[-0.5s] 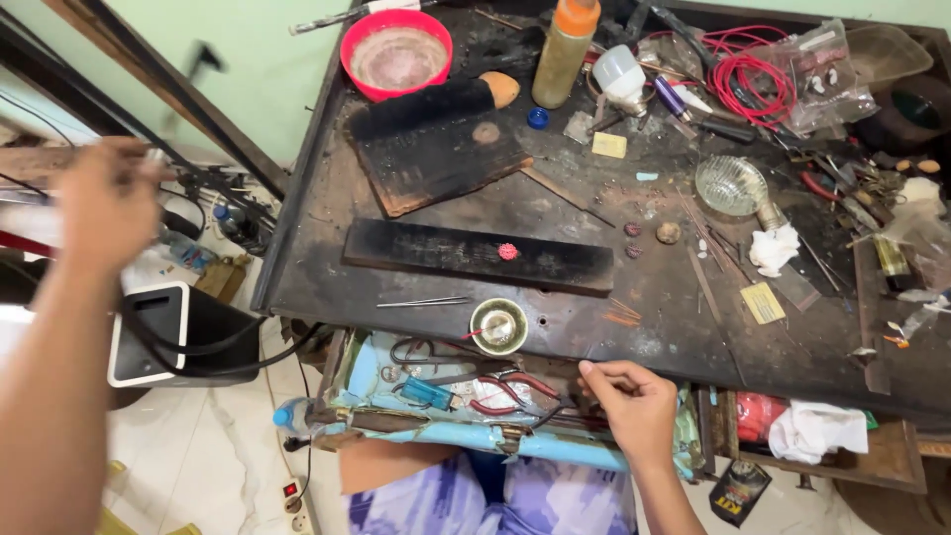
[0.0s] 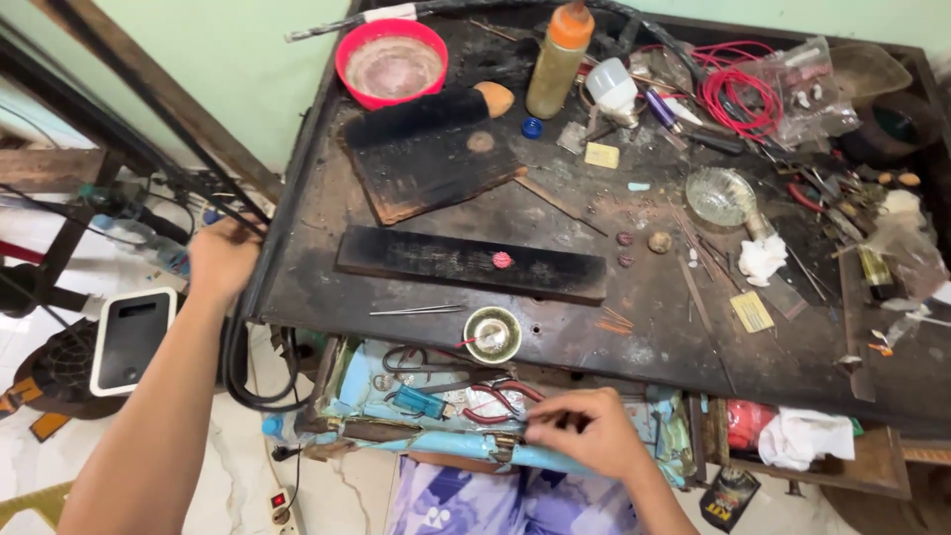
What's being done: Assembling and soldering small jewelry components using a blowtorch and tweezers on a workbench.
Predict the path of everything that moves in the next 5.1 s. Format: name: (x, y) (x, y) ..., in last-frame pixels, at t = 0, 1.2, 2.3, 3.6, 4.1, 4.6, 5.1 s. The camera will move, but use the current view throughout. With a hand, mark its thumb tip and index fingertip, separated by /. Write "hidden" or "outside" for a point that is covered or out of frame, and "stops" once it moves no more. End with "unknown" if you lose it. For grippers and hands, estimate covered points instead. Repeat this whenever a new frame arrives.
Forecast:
metal tweezers: (418, 311) (481, 252) (472, 266) (475, 280) (470, 289) (494, 294) (503, 298)
beaded ring-shaped jewelry piece: (502, 259) (502, 259) (498, 267) (508, 267) (505, 274) (529, 280) (536, 283)
blue-lined tool drawer: (498, 407) (491, 431) (499, 437) stops
left hand: (247, 242)/(265, 236) (463, 261)/(462, 258) (451, 265)/(460, 264) (441, 274)/(451, 286) (432, 288)/(449, 288) (477, 303)/(475, 308) (483, 307)/(481, 314)
right hand: (525, 432)/(525, 418) (514, 498)/(490, 490) (503, 439)/(519, 437) (522, 411)/(535, 420) stops

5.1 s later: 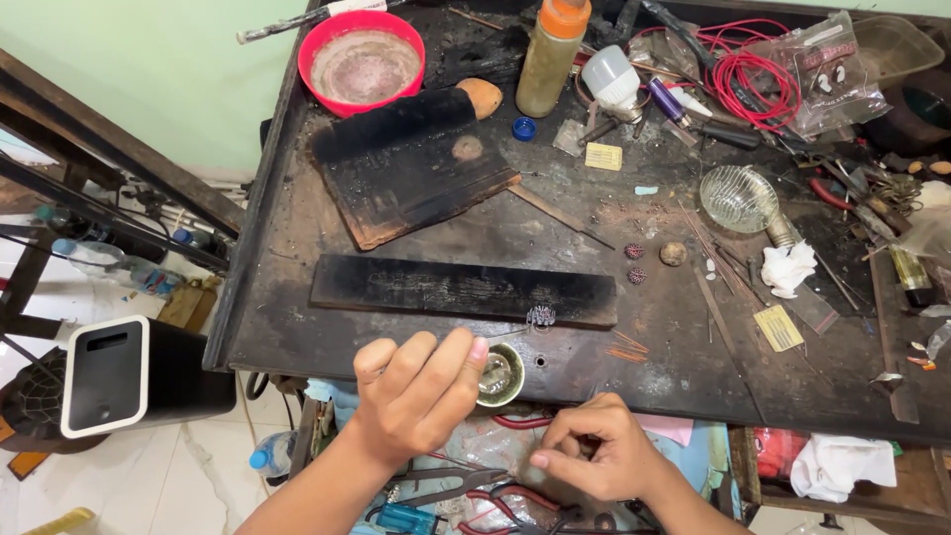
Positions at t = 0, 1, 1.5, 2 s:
metal tweezers: (502, 334) (561, 255) (593, 234) (586, 236)
beaded ring-shaped jewelry piece: (541, 317) (595, 262) (612, 253) (603, 253)
left hand: (480, 352)/(477, 358) (533, 253)/(536, 266) (568, 230)/(570, 241) (553, 233)/(559, 246)
right hand: (529, 453)/(551, 462) (513, 498)/(537, 492) (557, 477)/(567, 473) (668, 332)/(668, 321)

